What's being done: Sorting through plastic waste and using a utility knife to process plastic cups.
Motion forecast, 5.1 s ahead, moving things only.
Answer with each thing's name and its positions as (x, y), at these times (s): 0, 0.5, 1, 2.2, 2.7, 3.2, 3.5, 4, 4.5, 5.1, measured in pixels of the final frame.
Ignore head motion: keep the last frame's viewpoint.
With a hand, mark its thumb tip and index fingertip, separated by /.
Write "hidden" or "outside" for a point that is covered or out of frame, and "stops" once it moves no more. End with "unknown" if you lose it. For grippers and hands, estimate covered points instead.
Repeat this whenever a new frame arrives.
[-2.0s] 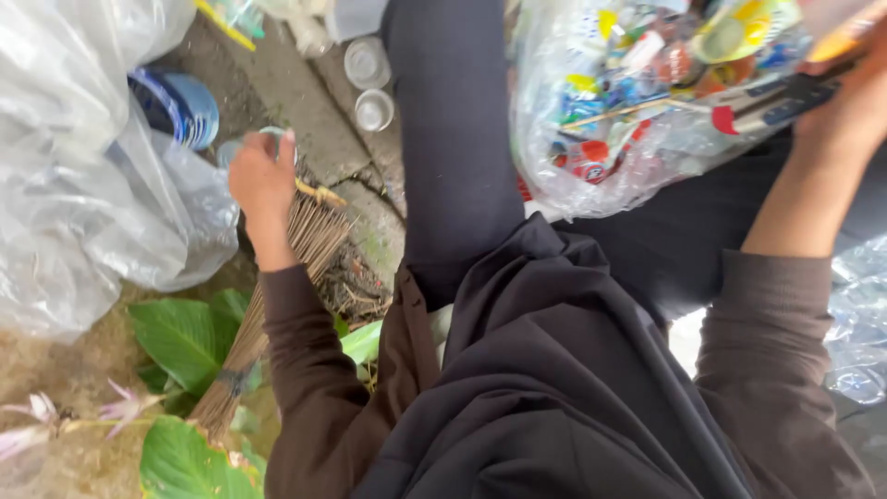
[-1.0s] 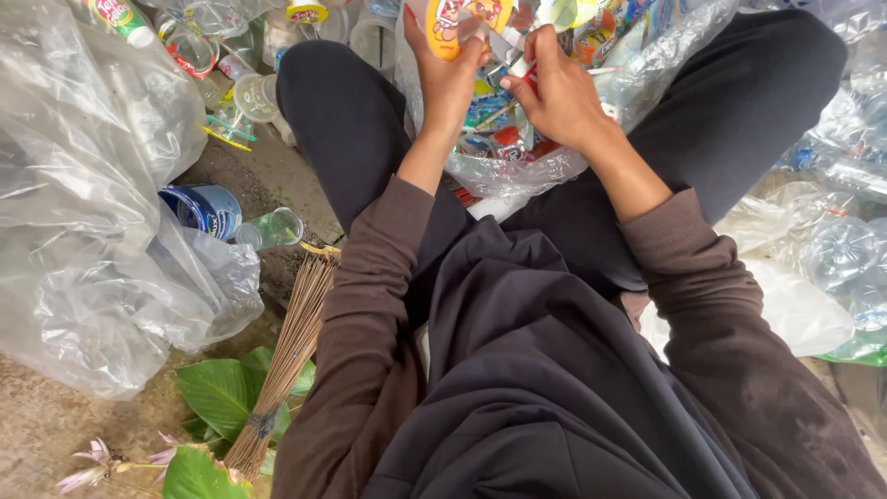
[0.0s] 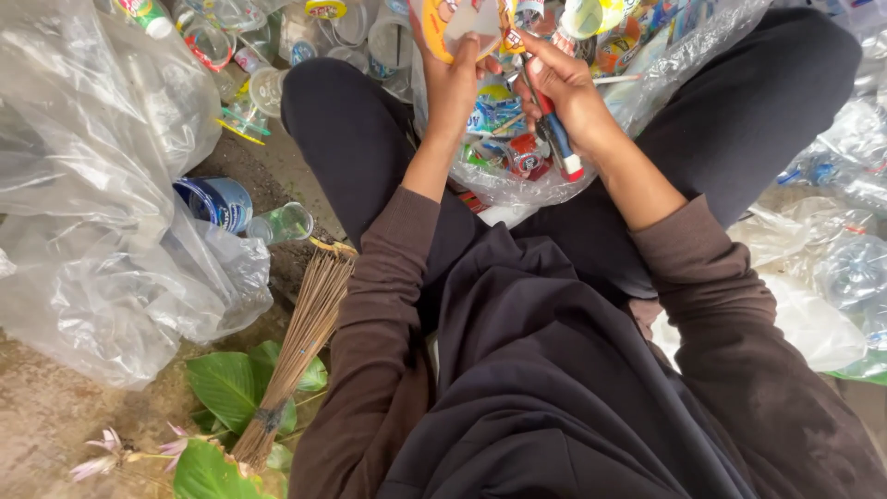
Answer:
large translucent plastic cup with red logo and orange rim: (460, 22) outside (499, 22) outside outside outside outside outside outside outside
red, blue and white utility knife: (552, 125) (632, 83) (618, 105) (531, 86) (536, 74) (601, 55) (602, 97) (551, 82) (552, 63) (605, 18)
left hand: (476, 43)/(440, 6) (476, 60)/outside (469, 66)/outside (515, 52)/(504, 38) (502, 42)/(497, 41) (485, 54)/(448, 22) (452, 66)/outside (513, 55)/(469, 21) (515, 50)/(478, 37) (484, 62)/(453, 33)
right hand: (528, 66)/(514, 30) outside (582, 54)/(586, 54) (518, 78)/(528, 54) (501, 86)/(510, 83) (572, 42)/(587, 30) (553, 71)/(560, 55) (527, 39)/(533, 17) (526, 57)/(536, 57) (585, 16)/(582, 14)

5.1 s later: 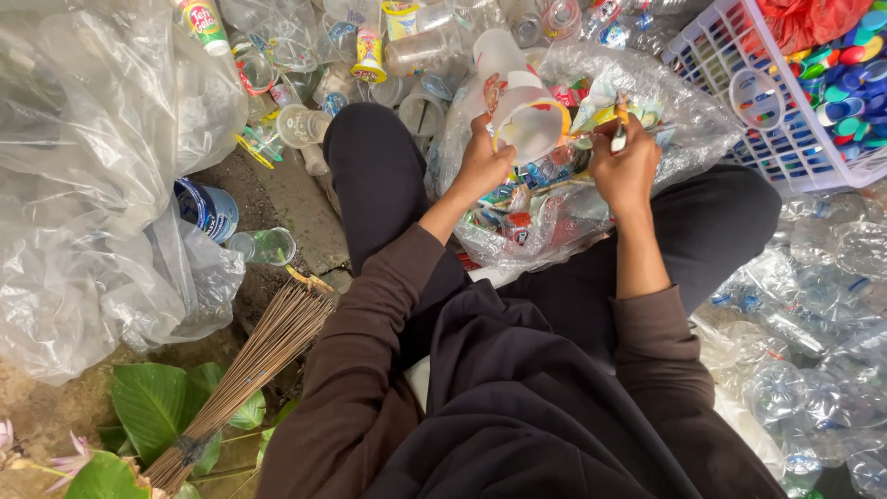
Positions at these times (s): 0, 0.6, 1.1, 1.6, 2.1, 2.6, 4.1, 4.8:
red, blue and white utility knife: (617, 141) (597, 157) (552, 150) (559, 152) (554, 160) (570, 156) (562, 167) (555, 168)
left hand: (509, 148)/(488, 118) (495, 137)/(477, 84) (510, 140)/(494, 80) (512, 139)/(500, 82) (509, 124)/(485, 78) (515, 130)/(503, 83) (503, 124)/(492, 81) (514, 134)/(504, 88)
right hand: (601, 136)/(600, 134) (556, 153)/(589, 127) (540, 166)/(565, 121) (549, 154)/(559, 117) (541, 164)/(571, 115) (563, 157)/(590, 127) (549, 181)/(541, 143) (541, 173)/(553, 117)

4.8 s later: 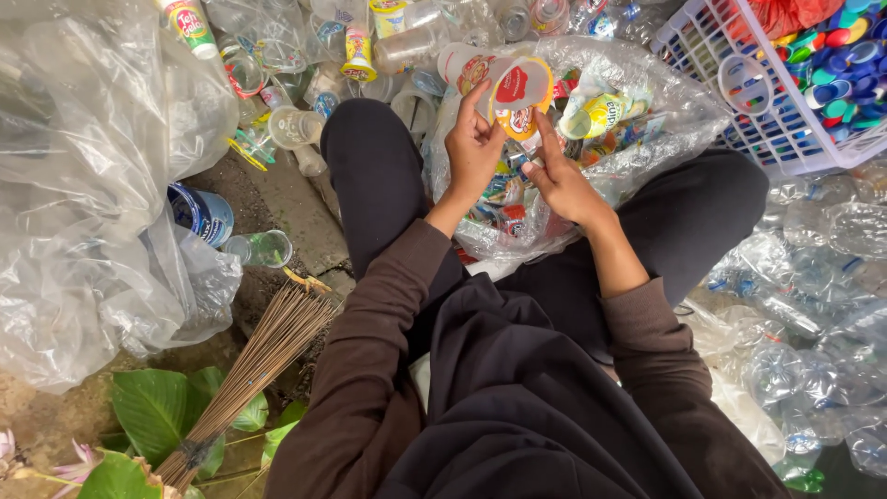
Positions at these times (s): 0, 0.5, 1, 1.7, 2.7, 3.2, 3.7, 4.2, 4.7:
large translucent plastic cup with red logo and orange rim: (504, 86) (507, 90) (513, 87) (483, 92) (489, 71) (451, 70) (439, 47) (477, 61) (538, 103)
red, blue and white utility knife: (542, 162) (549, 149) (557, 136) (532, 152) (560, 144) (610, 198) (570, 254) (578, 180) (611, 136)
left hand: (500, 129)/(488, 84) (507, 125)/(497, 85) (520, 127)/(488, 113) (519, 134)/(514, 145) (515, 126)/(514, 135) (474, 124)/(470, 136) (465, 98)/(461, 99) (494, 103)/(495, 103) (534, 160)/(519, 145)
right hand: (528, 168)/(538, 112) (542, 150)/(561, 100) (548, 136)/(544, 108) (525, 160)/(540, 114) (551, 139)/(553, 105) (611, 119)/(609, 98) (514, 209)/(522, 206) (573, 128)/(554, 131) (583, 121)/(588, 116)

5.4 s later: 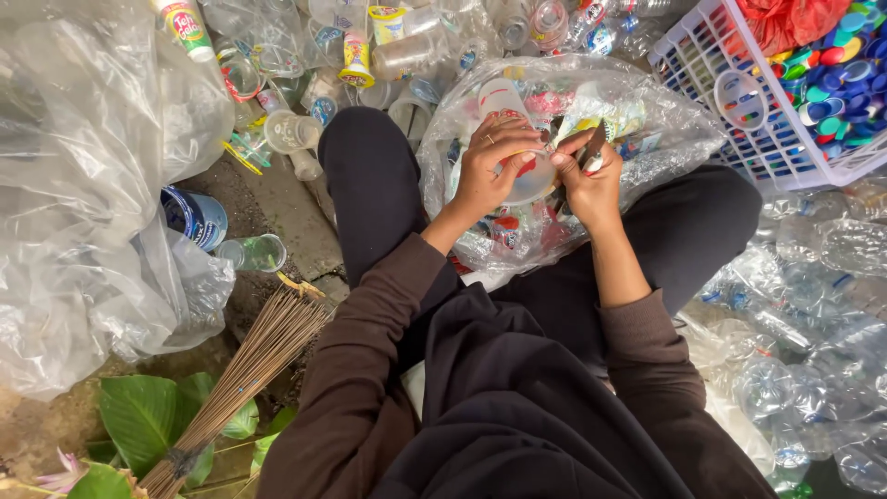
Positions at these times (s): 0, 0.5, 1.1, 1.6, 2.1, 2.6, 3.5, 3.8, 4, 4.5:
large translucent plastic cup with red logo and orange rim: (516, 141) (514, 147) (513, 145) (520, 167) (515, 140) (513, 142) (509, 140) (523, 144) (525, 147) (548, 160)
red, blue and white utility knife: (585, 161) (581, 164) (579, 167) (584, 153) (549, 161) (544, 149) (594, 193) (613, 136) (596, 191) (610, 156)
left hand: (535, 154)/(543, 147) (526, 144)/(536, 138) (542, 153)/(550, 148) (529, 145)/(539, 141) (508, 141)/(517, 103) (533, 149)/(536, 119) (539, 150)/(548, 120) (540, 144)/(548, 116) (540, 143)/(551, 122) (535, 147)/(543, 129)
right hand: (552, 151)/(560, 154) (547, 155)/(556, 148) (549, 153)/(555, 154) (557, 142)/(561, 145) (540, 155)/(551, 111) (536, 158)/(544, 115) (545, 157)/(555, 140) (606, 130)/(604, 118) (594, 136)/(592, 125) (572, 142)/(587, 144)

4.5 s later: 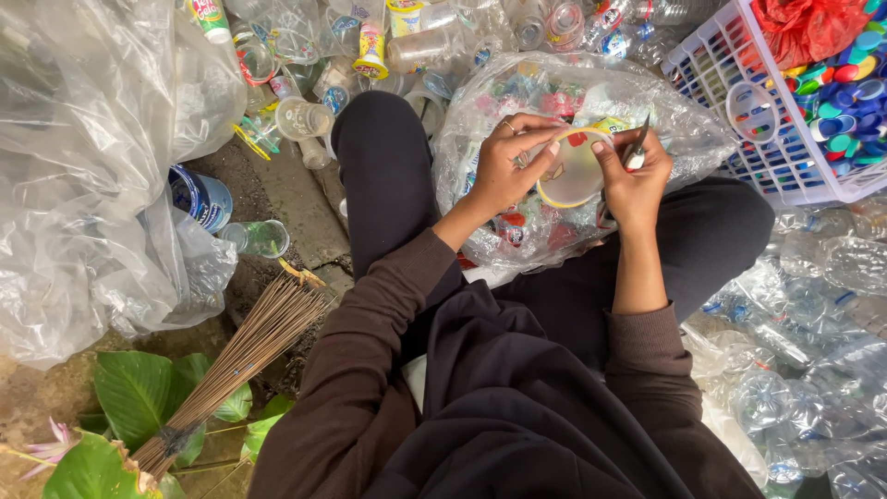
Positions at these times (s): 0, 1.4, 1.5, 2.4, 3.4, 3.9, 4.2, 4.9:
large translucent plastic cup with red logo and orange rim: (567, 161) (576, 119) (577, 117) (569, 117) (561, 120) (558, 122) (541, 103) (519, 94)
red, blue and white utility knife: (629, 161) (622, 170) (622, 168) (604, 168) (611, 163) (613, 168) (618, 169) (576, 184)
left hand: (556, 147)/(566, 130) (552, 152)/(539, 114) (551, 153)/(541, 117) (523, 137)/(515, 150) (547, 156)/(523, 114) (546, 164)/(535, 129) (541, 162)/(540, 137) (536, 139)/(527, 123)
right hand: (592, 145)/(607, 147) (615, 134)/(627, 134) (617, 133)/(628, 132) (592, 139)/(604, 134) (602, 134)/(611, 127) (604, 138)/(610, 138) (618, 138)/(613, 142) (632, 142)/(602, 148)

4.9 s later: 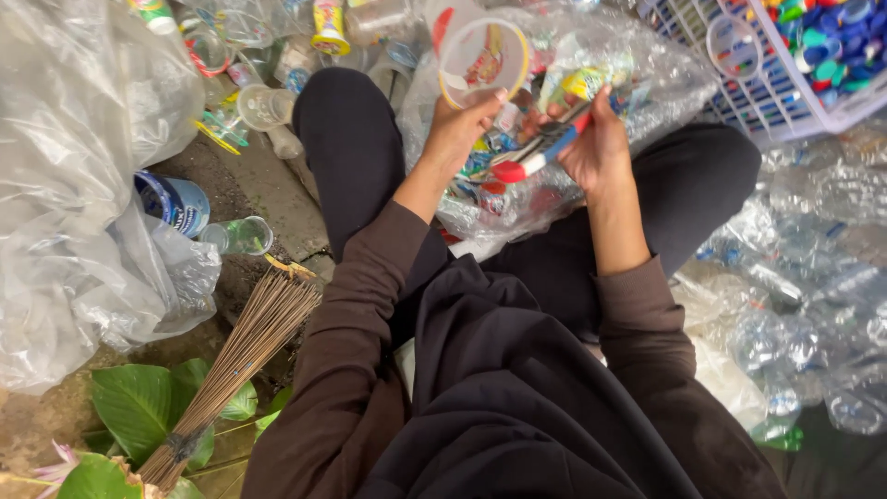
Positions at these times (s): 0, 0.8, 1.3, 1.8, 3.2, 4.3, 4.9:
large translucent plastic cup with red logo and orange rim: (477, 53) (471, 64) (473, 64) (470, 68) (494, 67) (464, 69) (475, 67)
red, blue and white utility knife: (549, 143) (542, 132) (548, 123) (559, 121) (581, 78) (544, 136) (558, 123)
left hand: (500, 99)/(490, 83) (488, 92)/(485, 69) (486, 93)/(452, 60) (482, 98)/(453, 65) (486, 89)/(480, 70) (488, 91)/(492, 83) (483, 93)/(491, 87)
right hand: (602, 89)/(572, 100) (507, 122)/(537, 105) (510, 117)/(539, 96) (519, 108)/(520, 78) (563, 82)/(582, 47) (523, 105)/(531, 69) (504, 126)/(501, 92)

